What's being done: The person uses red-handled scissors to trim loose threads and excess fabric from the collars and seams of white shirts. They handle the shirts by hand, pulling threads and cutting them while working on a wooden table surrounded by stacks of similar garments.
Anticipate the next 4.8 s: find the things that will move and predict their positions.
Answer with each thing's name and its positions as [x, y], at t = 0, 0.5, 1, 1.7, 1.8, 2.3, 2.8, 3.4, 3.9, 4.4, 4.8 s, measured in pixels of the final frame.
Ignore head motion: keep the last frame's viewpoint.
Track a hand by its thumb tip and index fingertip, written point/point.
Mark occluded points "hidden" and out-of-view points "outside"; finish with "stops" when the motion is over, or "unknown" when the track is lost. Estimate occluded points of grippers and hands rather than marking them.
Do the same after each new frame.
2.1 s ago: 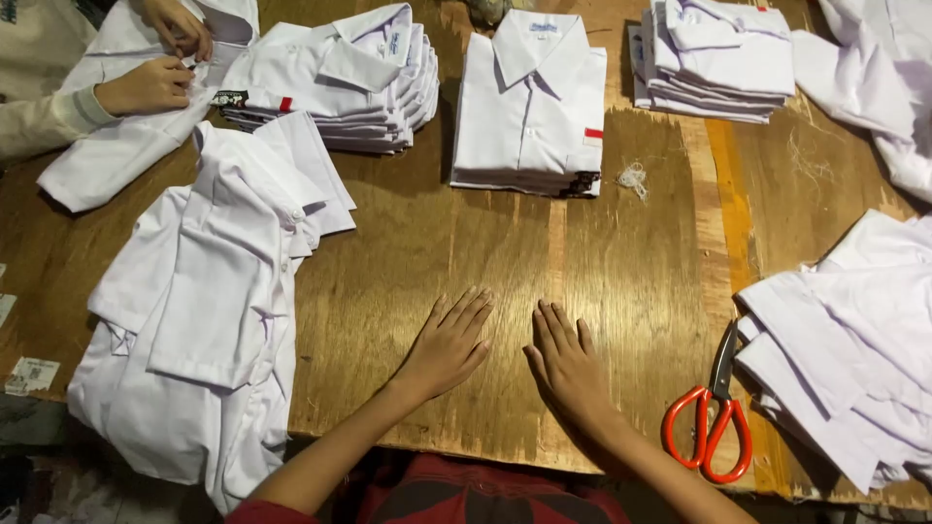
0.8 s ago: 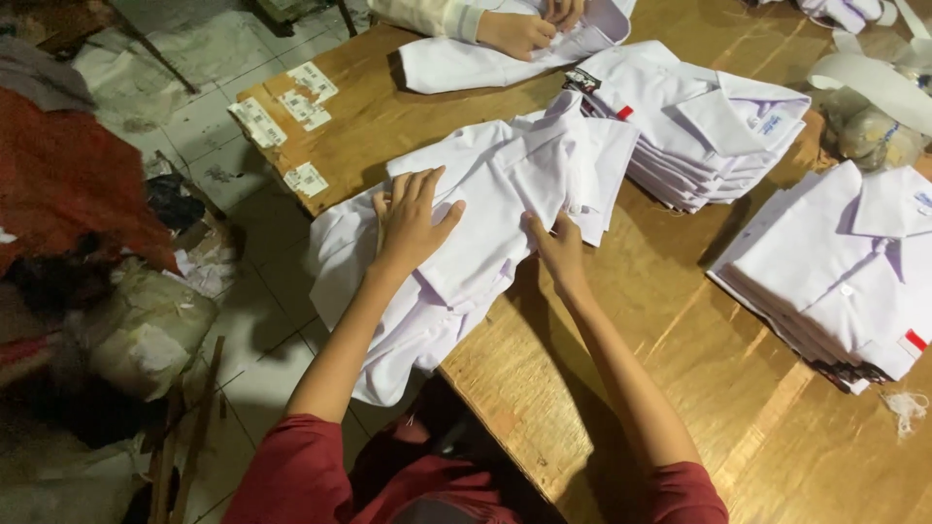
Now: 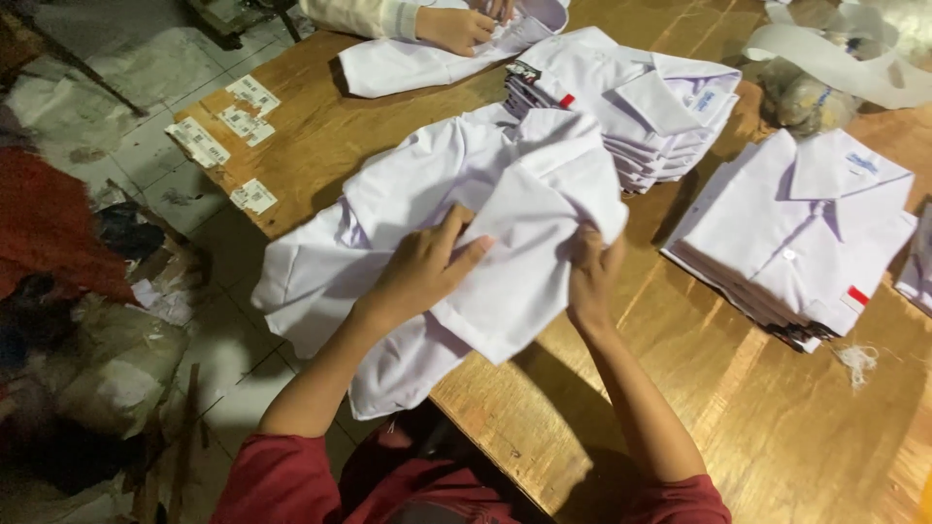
white collared shirt: [473, 262] [724, 407] [655, 422] [650, 424] [645, 422] [667, 414] [695, 443] [680, 452] [671, 430] [629, 402] [630, 399]
left hand: [487, 249]/[472, 234] [722, 408]/[742, 347] [646, 351]/[666, 322] [735, 390]/[751, 342] [725, 401]/[757, 341] [687, 270]/[665, 284] [638, 235]/[628, 246] [675, 439]/[691, 418] [561, 386]/[543, 361] [708, 370]/[726, 368] [733, 384]/[765, 374]
right hand: [595, 220]/[579, 232] outside/[906, 379] [754, 336]/[802, 329] [741, 400]/[753, 393] [786, 415]/[830, 416] [832, 440]/[871, 440] [929, 441]/outside [827, 418]/[880, 424] [855, 475]/[879, 466] [780, 433]/[812, 436] [774, 419]/[794, 394]

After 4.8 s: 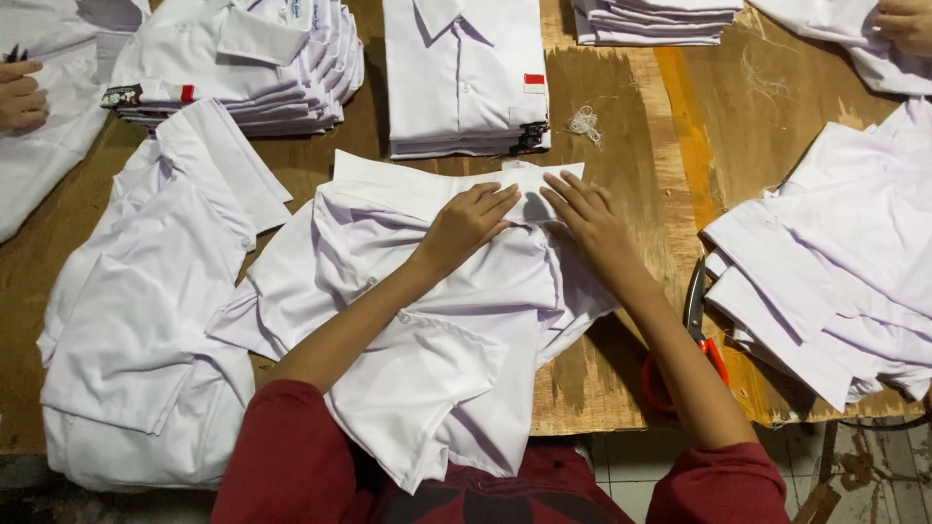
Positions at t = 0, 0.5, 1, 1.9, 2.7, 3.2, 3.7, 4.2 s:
white collared shirt: [437, 306] [414, 318] [408, 319] [411, 315] [406, 312] [421, 304] [423, 303] [415, 318]
red-handled scissors: [690, 342] [690, 342] [690, 342] [690, 342] [690, 342] [699, 342] [678, 331] [600, 271]
left hand: [509, 222]/[520, 196] [490, 237]/[495, 220] [494, 235]/[498, 220] [505, 239]/[501, 235] [502, 243]/[499, 239] [504, 244]/[499, 243] [504, 238]/[499, 240] [503, 231]/[498, 232]
right hand: [548, 225]/[541, 196] [511, 252]/[513, 220] [508, 231]/[508, 230] [506, 233]/[511, 232] [586, 322]/[580, 305] [665, 356]/[693, 352] [653, 354]/[684, 346] [605, 318]/[622, 266]

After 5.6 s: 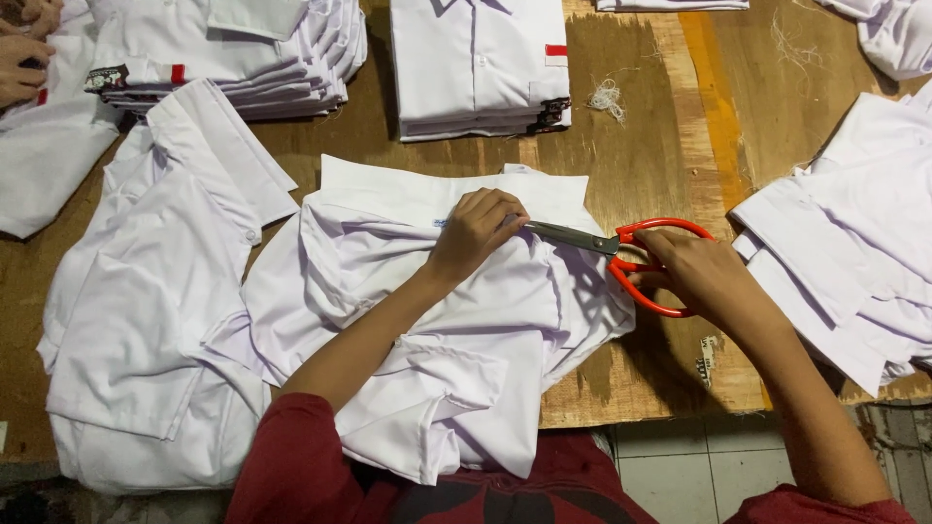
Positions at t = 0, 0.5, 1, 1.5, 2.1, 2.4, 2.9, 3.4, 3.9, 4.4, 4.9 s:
red-handled scissors: [619, 249] [616, 242] [659, 263] [673, 255] [701, 268] stops
left hand: [526, 215]/[519, 217] [523, 214]/[514, 215] [496, 214]/[494, 222] [478, 192]/[474, 198] [491, 160]/[495, 139] [513, 186]/[528, 167] [553, 251]/[563, 208] [540, 199]/[558, 176] [512, 175]/[537, 152] [474, 156]/[515, 131] [591, 249]/[562, 236]
right hand: [635, 283]/[641, 238] [632, 281]/[635, 238] [634, 283]/[665, 261] [651, 271]/[683, 258] [615, 272]/[622, 262] [594, 280]/[615, 260] [609, 270]/[614, 255] [591, 283]/[597, 261] [607, 285]/[584, 284] [629, 234]/[618, 236] [613, 184]/[599, 177]

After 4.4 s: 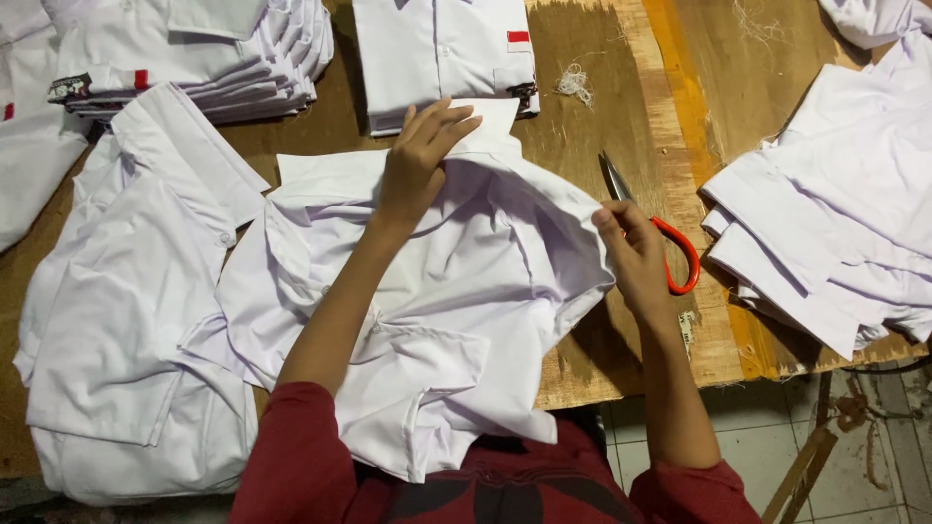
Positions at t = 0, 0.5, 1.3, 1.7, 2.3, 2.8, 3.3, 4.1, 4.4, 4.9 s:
white collared shirt: [422, 291] [412, 291] [405, 289] [412, 290] [444, 281] [439, 276] [437, 273] [437, 273] [442, 276] [445, 277]
left hand: [445, 148]/[482, 120] [560, 232]/[534, 221] [480, 123]/[498, 123] [470, 124]/[486, 99] [553, 244]/[556, 197] [518, 303]/[505, 296] [517, 300]/[512, 297] [502, 271]/[515, 271] [550, 267]/[569, 247] [540, 267]/[558, 216]
right hand: [599, 216]/[590, 218] [581, 167]/[567, 162] [514, 350]/[512, 321] [585, 315]/[583, 296] [685, 285]/[690, 275] [587, 339]/[585, 326] [545, 329]/[547, 328] [700, 333]/[702, 325] [579, 278]/[583, 264] [607, 282]/[612, 278]

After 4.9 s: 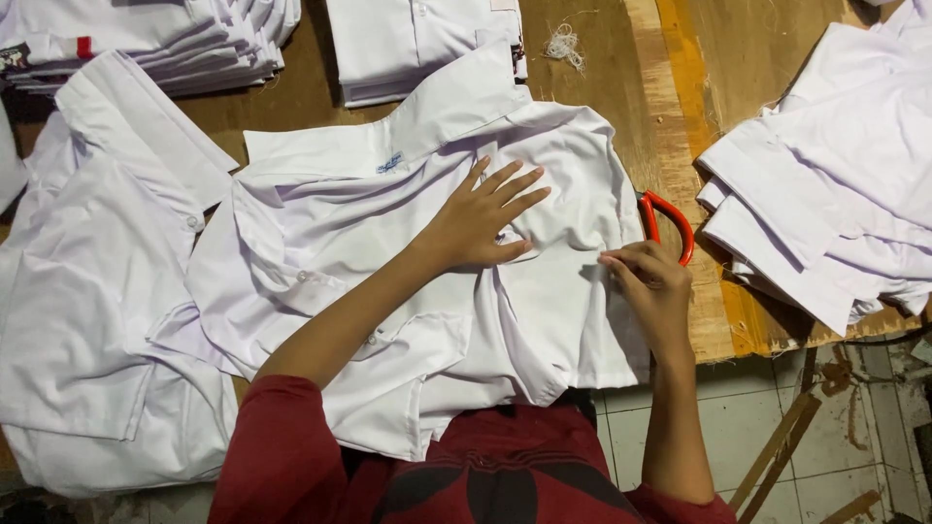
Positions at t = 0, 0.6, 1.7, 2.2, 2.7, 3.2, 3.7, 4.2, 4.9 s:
left hand: [530, 246]/[549, 191] [569, 307]/[583, 292] [495, 203]/[500, 192] [473, 149]/[473, 148] [506, 192]/[510, 181] [450, 160]/[440, 158] [516, 216]/[520, 200] [523, 223]/[508, 225] [521, 225]/[509, 224]
right hand: [600, 260]/[605, 256] [589, 263]/[581, 248] [522, 217]/[527, 205] [502, 203]/[510, 181] [530, 192]/[515, 184] [539, 191]/[529, 186] [539, 190]/[523, 181] [529, 196]/[527, 198] [535, 211]/[533, 211]

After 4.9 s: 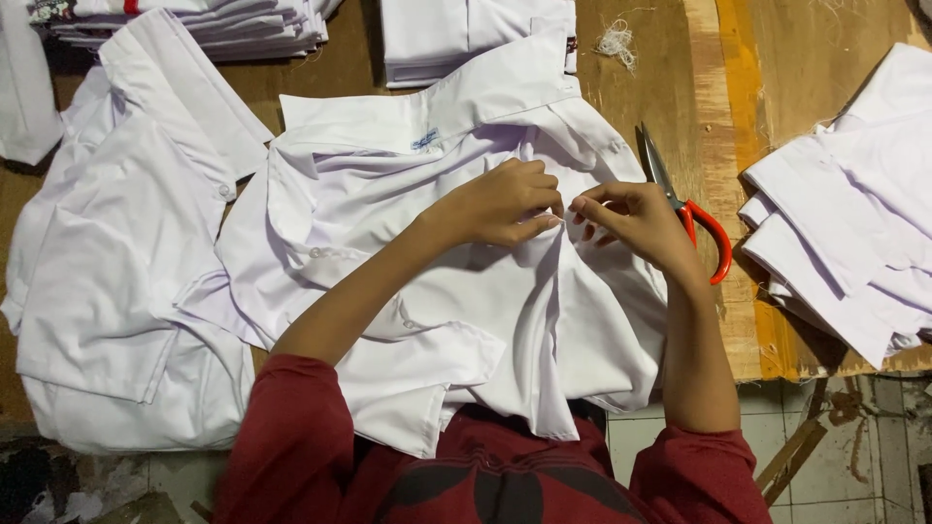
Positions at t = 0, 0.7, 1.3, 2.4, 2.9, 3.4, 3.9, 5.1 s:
red-handled scissors: [680, 210] [679, 210] [702, 239] [671, 271] [666, 268] [706, 228] [679, 191] [680, 199]
left hand: [559, 222]/[546, 220] [569, 212]/[559, 211] [565, 211]/[554, 211] [568, 215]/[554, 217] [568, 215]/[554, 218] [540, 156]/[524, 169] [352, 63]/[361, 67] [513, 170]/[536, 139]
right hand: [575, 208]/[572, 208] [675, 252]/[709, 235] [697, 280]/[718, 238] [692, 313]/[697, 269] [682, 299]/[690, 265] [693, 248]/[724, 247] [674, 214]/[701, 197] [536, 243]/[551, 168]

